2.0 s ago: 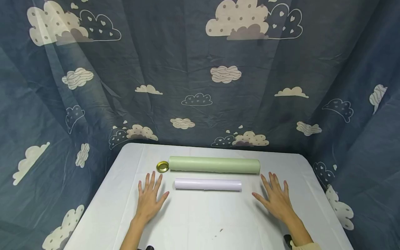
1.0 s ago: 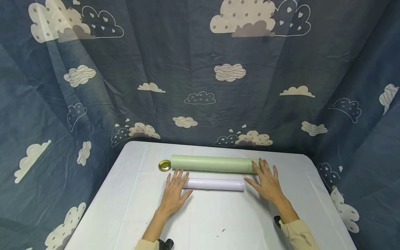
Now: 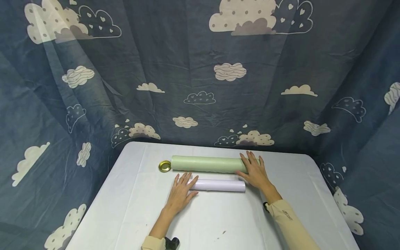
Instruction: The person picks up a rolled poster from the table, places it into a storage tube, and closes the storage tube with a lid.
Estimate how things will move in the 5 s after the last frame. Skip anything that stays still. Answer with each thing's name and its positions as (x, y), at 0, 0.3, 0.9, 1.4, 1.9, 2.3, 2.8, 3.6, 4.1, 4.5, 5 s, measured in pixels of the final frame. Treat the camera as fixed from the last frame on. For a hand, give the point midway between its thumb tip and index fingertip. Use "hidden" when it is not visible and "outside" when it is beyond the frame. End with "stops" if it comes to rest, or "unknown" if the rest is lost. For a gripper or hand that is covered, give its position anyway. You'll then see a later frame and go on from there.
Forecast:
light green storage tube: (217, 165) (217, 165) (217, 165) (222, 166) (243, 167) (257, 169) (263, 175) (253, 176) (247, 176) (239, 176) (235, 176)
rolled white poster: (211, 185) (211, 185) (211, 186) (203, 187) (186, 183) (176, 175) (171, 169) (177, 168) (180, 170) (177, 170) (176, 172)
left hand: (203, 183) (202, 183) (202, 184) (193, 185) (178, 184) (167, 176) (161, 172) (167, 168) (172, 168) (179, 168) (183, 168)
right hand: (243, 162) (240, 162) (239, 165) (242, 167) (264, 171) (278, 174) (285, 180) (275, 180) (270, 178) (262, 178) (259, 179)

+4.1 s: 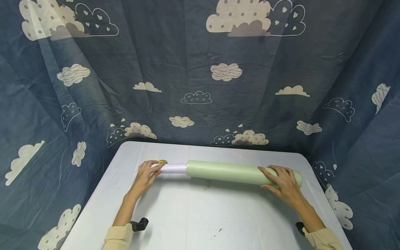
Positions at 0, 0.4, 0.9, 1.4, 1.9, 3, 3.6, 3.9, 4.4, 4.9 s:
light green storage tube: (242, 174) (235, 174) (231, 174) (231, 174) (232, 174) (233, 175) (231, 176) (228, 176) (227, 176) (231, 177)
left hand: (169, 167) (176, 167) (180, 167) (179, 168) (174, 164) (166, 165) (173, 168) (176, 169) (179, 171) (166, 171)
right hand: (265, 176) (258, 176) (255, 177) (253, 177) (255, 177) (257, 178) (254, 178) (252, 178) (250, 179) (254, 180)

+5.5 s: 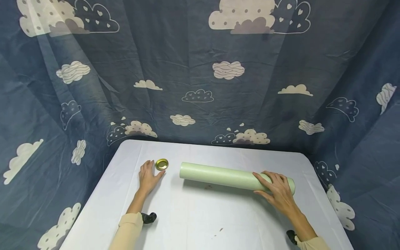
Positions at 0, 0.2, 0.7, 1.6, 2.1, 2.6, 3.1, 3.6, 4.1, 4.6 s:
light green storage tube: (236, 178) (236, 178) (237, 178) (233, 177) (230, 176) (230, 176) (228, 176) (227, 175) (224, 176) (224, 178)
round gold lid: (162, 164) (162, 164) (163, 164) (170, 164) (174, 165) (174, 166) (172, 168) (171, 169) (168, 172) (168, 174)
left hand: (165, 165) (168, 164) (169, 164) (177, 162) (180, 164) (180, 165) (179, 161) (179, 162) (177, 166) (184, 168)
right hand: (259, 182) (259, 182) (260, 183) (256, 181) (254, 181) (253, 181) (252, 181) (251, 178) (247, 178) (247, 180)

